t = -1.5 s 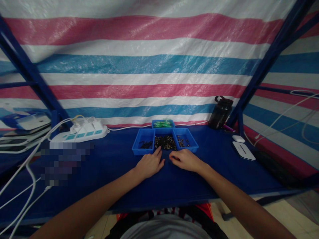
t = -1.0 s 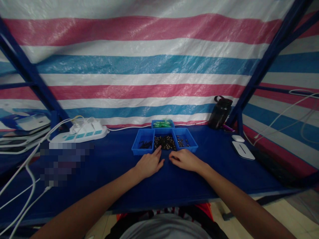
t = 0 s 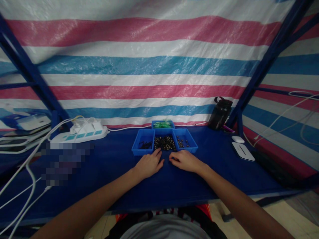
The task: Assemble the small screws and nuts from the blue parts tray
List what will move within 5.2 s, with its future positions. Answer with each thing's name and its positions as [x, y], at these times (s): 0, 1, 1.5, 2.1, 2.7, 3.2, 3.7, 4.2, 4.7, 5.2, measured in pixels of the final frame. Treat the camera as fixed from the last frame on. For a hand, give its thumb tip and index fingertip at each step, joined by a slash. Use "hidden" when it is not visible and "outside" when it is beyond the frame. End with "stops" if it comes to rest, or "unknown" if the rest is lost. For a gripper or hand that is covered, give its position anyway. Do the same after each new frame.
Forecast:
left hand: [163, 160]/[162, 153] [163, 160]/[162, 153] [163, 160]/[163, 153] [163, 160]/[163, 152] [163, 160]/[163, 154] [163, 160]/[163, 153] [163, 161]/[164, 151] [163, 160]/[163, 153] [165, 166]/[168, 163] [165, 167]/[169, 164]

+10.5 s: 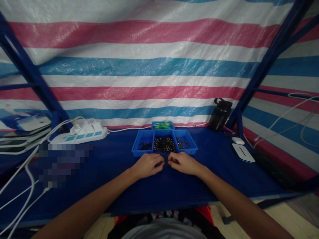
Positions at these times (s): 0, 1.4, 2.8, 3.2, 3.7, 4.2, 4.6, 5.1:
left hand: [163, 164]/[163, 164] [163, 165]/[162, 166] [164, 164]/[170, 161] [163, 165]/[171, 161] [164, 166]/[167, 164] [164, 164]/[164, 164] stops

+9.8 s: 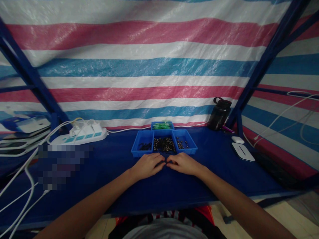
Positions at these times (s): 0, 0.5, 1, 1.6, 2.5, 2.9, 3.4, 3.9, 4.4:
small black screw: [166, 162] [167, 163] [167, 164] [167, 162] [160, 154] hidden hidden hidden hidden
small black screw: hidden hidden hidden hidden hidden hidden [168, 154] [169, 159] [165, 163]
left hand: [164, 164]/[164, 163] [165, 168]/[167, 166] [165, 167]/[167, 166] [164, 165]/[166, 164] [159, 156]/[159, 156] [147, 144]/[147, 142] [160, 164]/[162, 163] [163, 166]/[163, 163] [164, 166]/[163, 167]
right hand: [168, 165]/[167, 164] [167, 166]/[167, 166] [170, 167]/[170, 167] [169, 165]/[170, 164] [170, 161]/[166, 154] [170, 160]/[167, 153] [170, 161]/[167, 155] [171, 162]/[168, 163] [168, 166]/[167, 166]

